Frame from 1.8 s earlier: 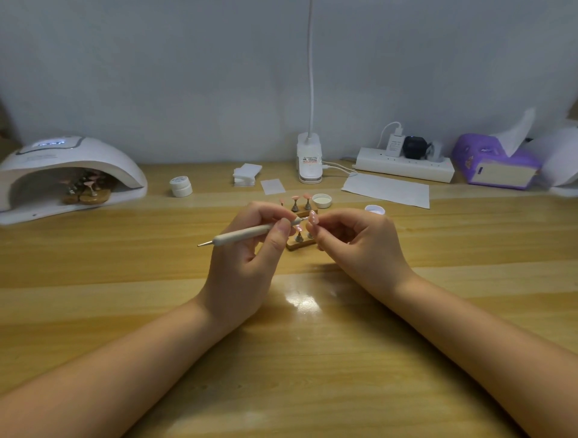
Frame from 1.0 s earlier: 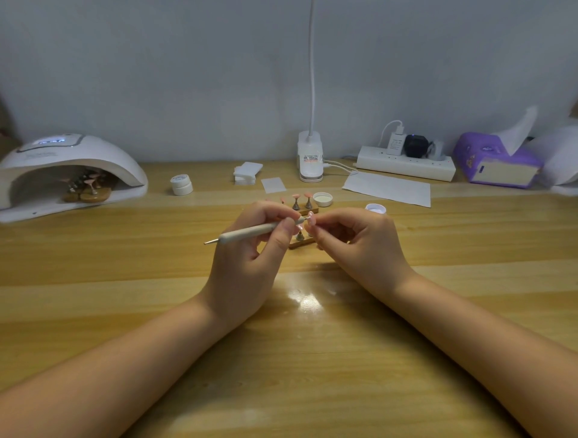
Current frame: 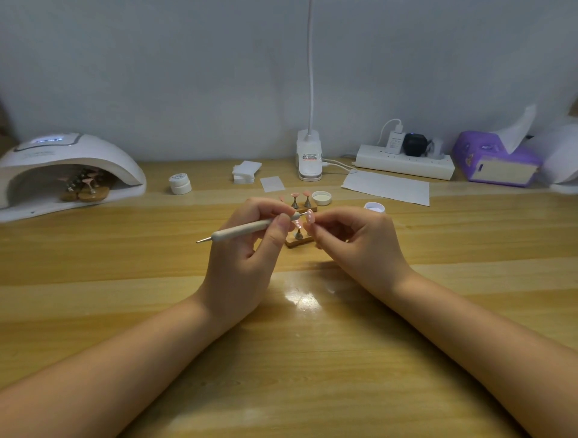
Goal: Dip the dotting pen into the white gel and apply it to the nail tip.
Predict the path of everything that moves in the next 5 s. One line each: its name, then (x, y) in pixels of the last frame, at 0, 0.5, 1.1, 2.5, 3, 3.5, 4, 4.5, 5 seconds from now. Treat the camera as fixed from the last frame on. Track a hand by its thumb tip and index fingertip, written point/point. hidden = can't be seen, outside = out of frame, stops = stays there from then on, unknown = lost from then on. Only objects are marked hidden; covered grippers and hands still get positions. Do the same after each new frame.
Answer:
white dotting pen: (251, 228) (254, 230) (250, 225) (249, 228) (253, 227) (250, 226) (251, 229) (245, 225) (241, 221)
pink nail tip on metal stand: (311, 218) (311, 217) (311, 217) (310, 219) (309, 219) (309, 219) (310, 219) (311, 218) (330, 202)
left hand: (285, 216)/(294, 209) (289, 219)/(296, 215) (285, 212)/(291, 207) (283, 217)/(292, 213) (287, 217)/(295, 214) (285, 215)/(293, 211) (291, 218)/(295, 217) (281, 215)/(288, 211) (274, 212)/(283, 207)
right hand: (309, 226)/(305, 217) (310, 225)/(306, 219) (309, 226)/(306, 218) (309, 223)/(305, 220) (308, 228)/(305, 220) (308, 225)/(305, 219) (309, 226)/(305, 218) (308, 226)/(305, 219) (324, 209)/(325, 205)

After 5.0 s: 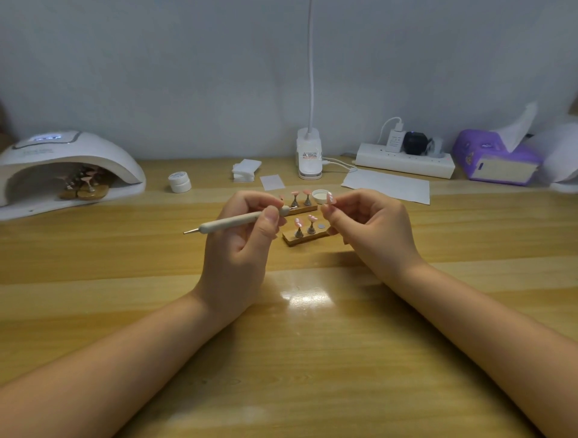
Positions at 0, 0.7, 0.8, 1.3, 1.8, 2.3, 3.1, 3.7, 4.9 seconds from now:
white dotting pen: (241, 219) (247, 221) (248, 221) (245, 221) (242, 221) (240, 218) (251, 187) (232, 174) (230, 179)
open jar of white gel: (374, 206) (374, 206) (374, 206) (374, 206) (374, 206) (375, 206) (306, 206) (306, 202) (307, 201)
pink nail tip on metal stand: (331, 200) (322, 219) stops
left hand: (275, 210)/(283, 205) (280, 210)/(288, 207) (281, 211)/(289, 207) (280, 212)/(288, 207) (276, 210)/(284, 207) (274, 208)/(283, 204) (287, 184)/(291, 183) (270, 168)/(278, 175) (273, 173)/(280, 161)
right hand: (324, 208)/(325, 204) (320, 219)/(322, 218) (320, 220)/(322, 217) (326, 222)/(330, 229) (372, 203)/(397, 164) (365, 213)/(397, 165) (300, 230)/(319, 171) (298, 227)/(322, 167) (296, 219)/(327, 167)

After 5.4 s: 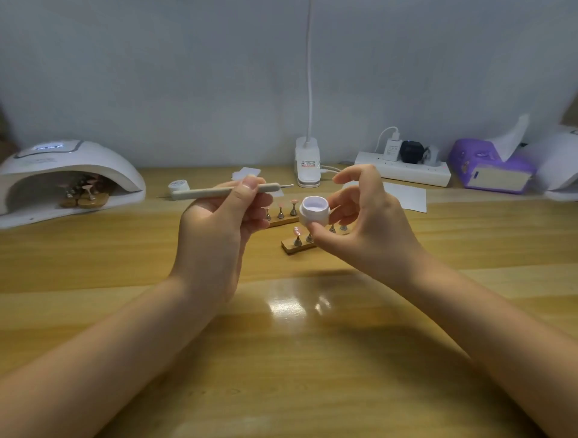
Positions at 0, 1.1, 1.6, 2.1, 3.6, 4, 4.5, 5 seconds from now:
white dotting pen: (228, 191) (234, 220) (234, 221) (233, 223) (238, 225) (248, 234) stops
open jar of white gel: (314, 211) (378, 217) stops
pink nail tip on metal stand: (332, 228) (332, 228) (332, 228) (325, 231) (313, 230) (311, 229) stops
left hand: (253, 180)/(264, 184) (258, 212)/(267, 206) (256, 213)/(267, 208) (256, 214)/(266, 209) (275, 215)/(281, 211) (285, 223)/(289, 217) stops
right hand: (304, 227)/(332, 179) (370, 220)/(393, 193) (341, 228)/(362, 229) (329, 233)/(352, 238) (310, 233)/(308, 230) (310, 230)/(306, 219) (307, 232)/(305, 225) (308, 230)/(304, 227)

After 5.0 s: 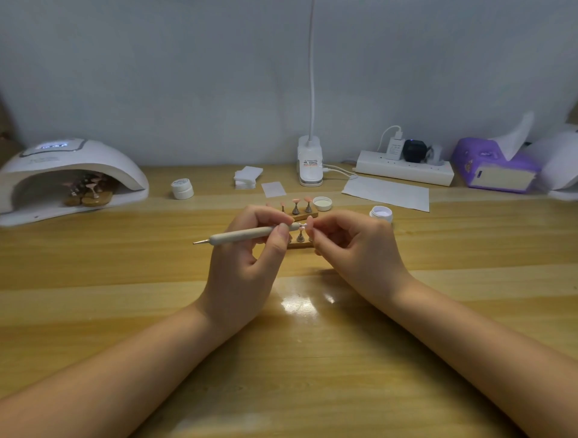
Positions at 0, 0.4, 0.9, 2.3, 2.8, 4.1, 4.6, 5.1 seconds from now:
left hand: (286, 224)/(291, 219) (288, 224)/(293, 219) (290, 224)/(293, 221) (286, 221)/(290, 216) (289, 222)/(293, 216) (281, 216)/(287, 206) (290, 223)/(296, 212) (290, 224)/(297, 215)

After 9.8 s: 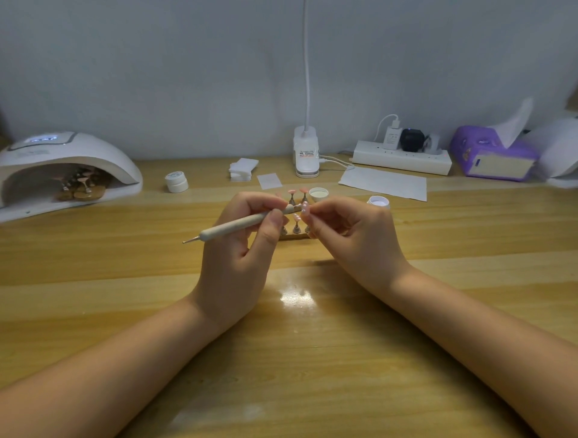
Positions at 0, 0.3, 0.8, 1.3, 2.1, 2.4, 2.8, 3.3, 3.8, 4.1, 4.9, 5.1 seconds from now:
pink nail tip on metal stand: (304, 209) (305, 209) (305, 210) (304, 211) (301, 214) (301, 214) (300, 214) (300, 213) (304, 209) (309, 204) (326, 206) (324, 213)
left hand: (279, 210)/(285, 202) (275, 206)/(282, 197) (282, 210)/(288, 202) (283, 213)/(289, 204) (276, 209)/(282, 199) (280, 215)/(289, 205) (280, 214)/(290, 205) (276, 209)/(284, 201) (269, 205)/(274, 193) (269, 205)/(273, 193) (273, 207)/(278, 196) (275, 209)/(281, 197)
right hand: (307, 218)/(305, 207) (307, 217)/(304, 209) (307, 218)/(305, 207) (307, 218)/(304, 210) (304, 219)/(302, 211) (304, 219)/(302, 211) (304, 220)/(301, 211) (304, 218)/(302, 211) (307, 219)/(304, 210) (309, 214)/(307, 209) (323, 207)/(323, 210) (322, 212)/(322, 218)

